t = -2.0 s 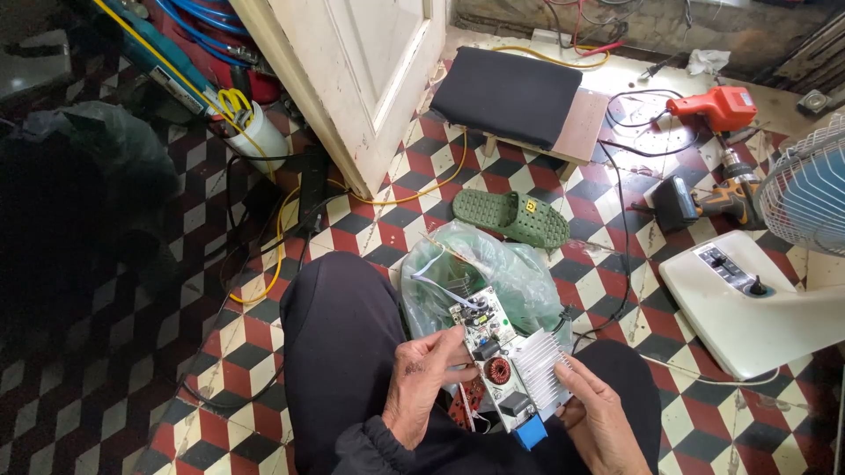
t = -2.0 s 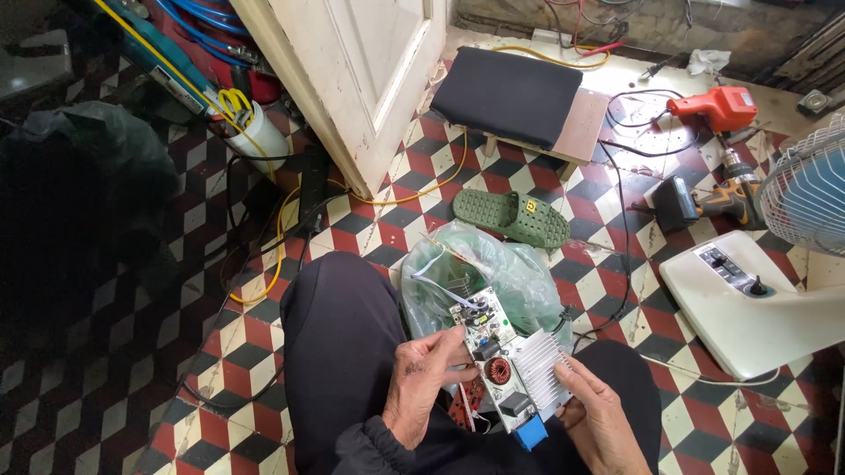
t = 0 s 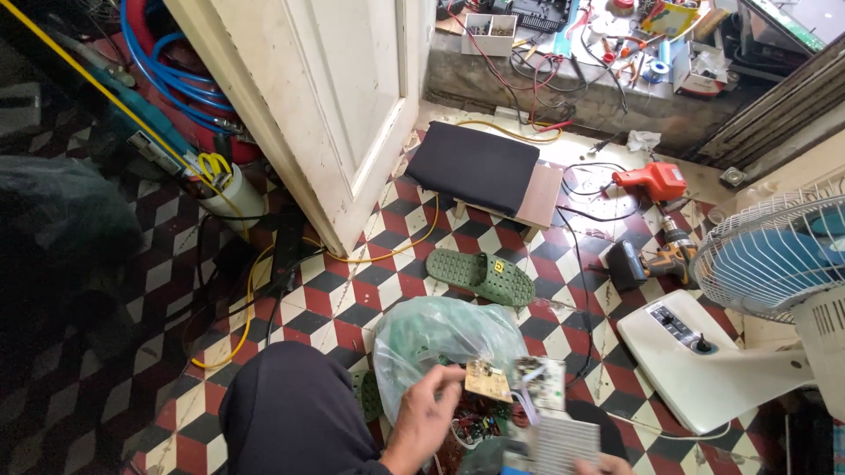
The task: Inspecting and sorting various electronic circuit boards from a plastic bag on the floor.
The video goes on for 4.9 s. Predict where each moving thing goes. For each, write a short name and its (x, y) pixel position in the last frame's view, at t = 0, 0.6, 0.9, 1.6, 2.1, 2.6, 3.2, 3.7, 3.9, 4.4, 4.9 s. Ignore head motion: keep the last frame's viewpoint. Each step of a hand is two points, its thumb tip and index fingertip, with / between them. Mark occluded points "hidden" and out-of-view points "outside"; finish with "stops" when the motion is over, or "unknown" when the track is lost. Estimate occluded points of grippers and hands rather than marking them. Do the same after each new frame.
white circuit board with silver heatsink: (549, 425) (540, 427) (535, 427) (543, 447) (530, 434) (494, 357) stops
clear plastic bag of circuit boards: (445, 359) (453, 376) (453, 380) (477, 402) (487, 406) (483, 382) (478, 370) (491, 357) (492, 364) (508, 380) (503, 369)
left hand: (453, 387)/(462, 376) (410, 406)/(415, 400) (418, 410)/(411, 404) (426, 453)/(394, 460) (395, 437)/(407, 406) (389, 445)/(396, 411) (398, 441)/(407, 425) (424, 420)/(431, 408) (423, 431)/(426, 419) (428, 394)/(428, 372) (422, 388)/(421, 359)
right hand: (565, 463)/(553, 449) (572, 460)/(575, 455) (563, 453)/(565, 449) (573, 464)/(572, 464) (550, 449)/(550, 449) (453, 430)/(448, 407) (442, 386)/(433, 374) (431, 394)/(434, 388) (435, 414)/(441, 409) (549, 407)/(566, 379) (576, 395)/(570, 382)

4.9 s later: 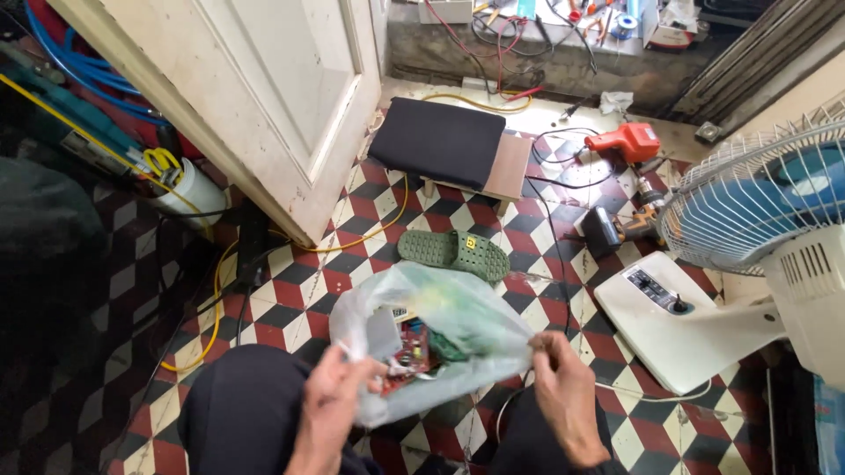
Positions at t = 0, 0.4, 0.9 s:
right hand: (529, 358)/(523, 346) (468, 379)/(456, 362) (517, 314)/(520, 304)

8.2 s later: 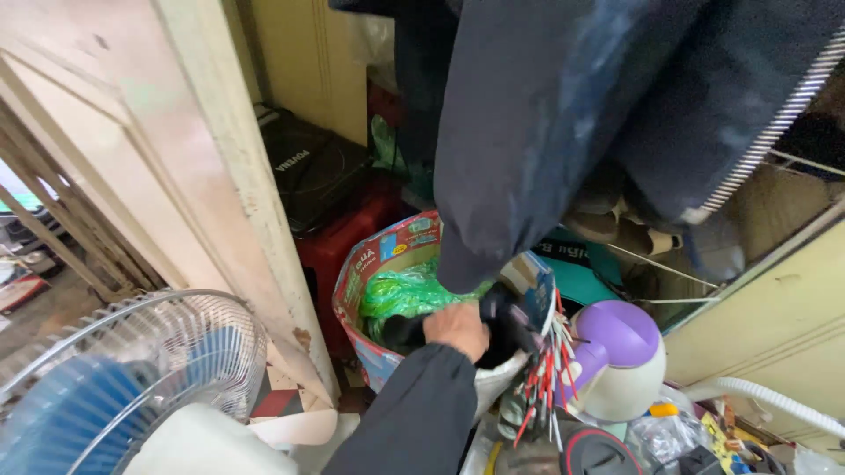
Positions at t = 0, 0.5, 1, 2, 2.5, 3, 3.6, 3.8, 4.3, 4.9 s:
clear plastic bag of circuit boards: hidden hidden outside (444, 292) (446, 262) (453, 277) (461, 300) (464, 292) (462, 298) hidden
black cloth bundle: (465, 330) (482, 357) hidden hidden hidden hidden hidden hidden hidden hidden
left hand: (479, 330)/(467, 327) (457, 443)/(448, 397) unknown

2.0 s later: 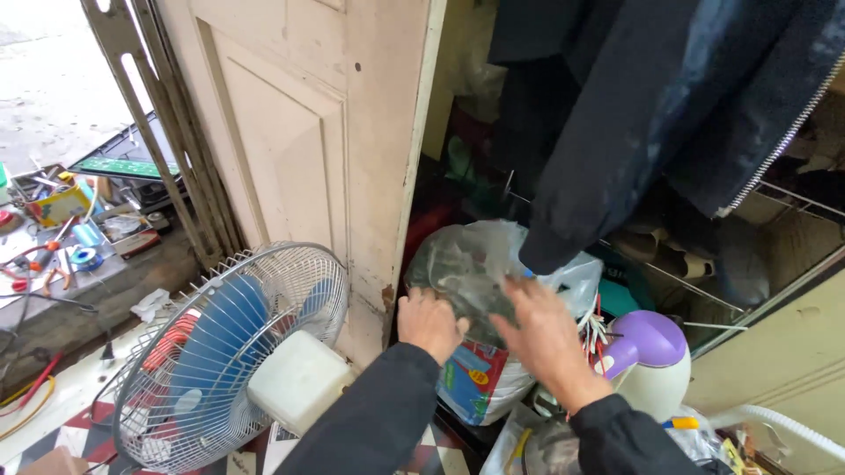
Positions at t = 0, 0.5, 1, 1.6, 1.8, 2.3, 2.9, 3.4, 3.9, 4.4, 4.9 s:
clear plastic bag of circuit boards: (499, 274) (503, 252) (508, 264) (514, 280) (516, 276) (515, 278) hidden hidden hidden hidden hidden
left hand: (465, 319)/(441, 317) (468, 285)/(450, 236) (468, 309)/(453, 264) (521, 339)/(510, 290) (512, 323)/(506, 299) (500, 338)/(482, 295) outside outside outside outside outside
right hand: (499, 314)/(508, 279) (526, 257)/(533, 244) (512, 322)/(531, 277) (517, 347)/(522, 306) (519, 328)/(527, 299) (516, 344)/(526, 312) outside outside outside outside outside

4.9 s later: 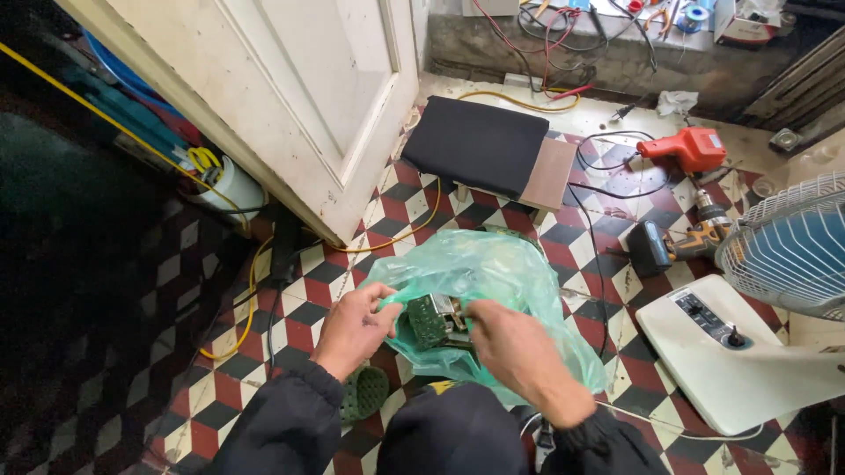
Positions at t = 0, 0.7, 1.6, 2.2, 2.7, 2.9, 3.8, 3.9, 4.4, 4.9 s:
green plastic bag of circuit boards: (475, 310) (491, 330) (446, 320) (460, 305) (479, 301) (472, 298) (471, 306) (466, 306) (456, 311) (456, 311)
green circuit board with heatsink: (429, 322) (429, 322) (429, 322) (429, 322) (420, 317) (417, 314) (422, 315) (421, 315) (401, 315) (395, 315)
small yellow-green circuit board: hidden (504, 313) (486, 319) hidden hidden hidden hidden hidden hidden hidden
left hand: (394, 310)/(397, 302) (392, 302)/(387, 334) (385, 265)/(404, 257) (404, 270)/(402, 281) (442, 273)/(440, 278) (467, 319)/(456, 330) (408, 333)/(402, 320) (405, 333)/(411, 304) (384, 324)/(389, 310) (377, 333)/(377, 300)
right hand: (478, 331)/(469, 318) (467, 351)/(482, 335) (483, 346)/(480, 342) (499, 312)/(511, 296) (538, 275)/(534, 272) (533, 276)/(527, 274) (535, 313)/(526, 315) (531, 319)/(519, 315) (465, 340)/(467, 333) (425, 340)/(427, 340)

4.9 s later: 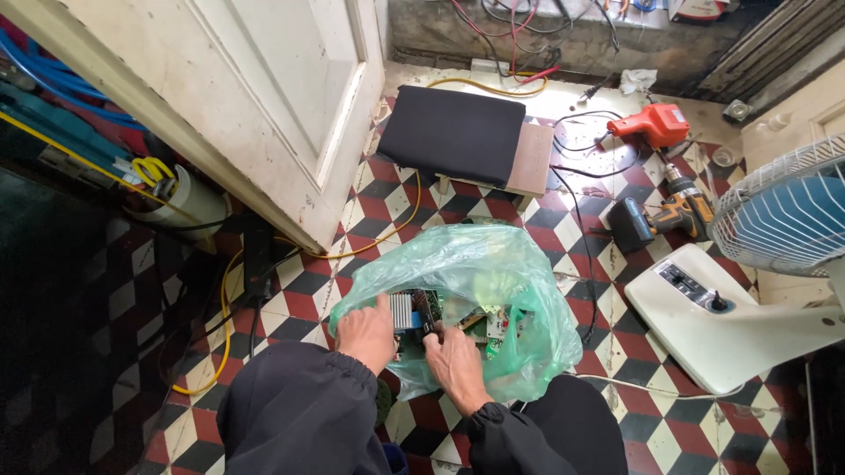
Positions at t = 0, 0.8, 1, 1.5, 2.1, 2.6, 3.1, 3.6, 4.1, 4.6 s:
green circuit board with heatsink: (399, 317) (399, 318) (403, 323) (423, 320) (480, 386) stops
red-brown circuit board with blue capacitor: (426, 317) (433, 328) (451, 322) (501, 386) (525, 411) (540, 421) (543, 420) (546, 427) (554, 437) (552, 435)
left hand: (379, 337)/(375, 302) (384, 325)/(373, 308) (382, 329)/(373, 312) (401, 298)/(393, 298) (450, 378)/(485, 377) (474, 395)/(484, 384) (471, 395)/(497, 391) (478, 412)/(508, 388) (490, 418)/(514, 395) (480, 410)/(506, 401)
right hand: (434, 339)/(434, 338) (451, 340)/(449, 338) (478, 317)/(477, 314) (583, 409)/(555, 402) (608, 446)/(574, 430) (619, 445)/(591, 428) (620, 445)/(600, 438) (615, 447)/(595, 440) (614, 449)/(593, 447) (624, 450)/(606, 443)

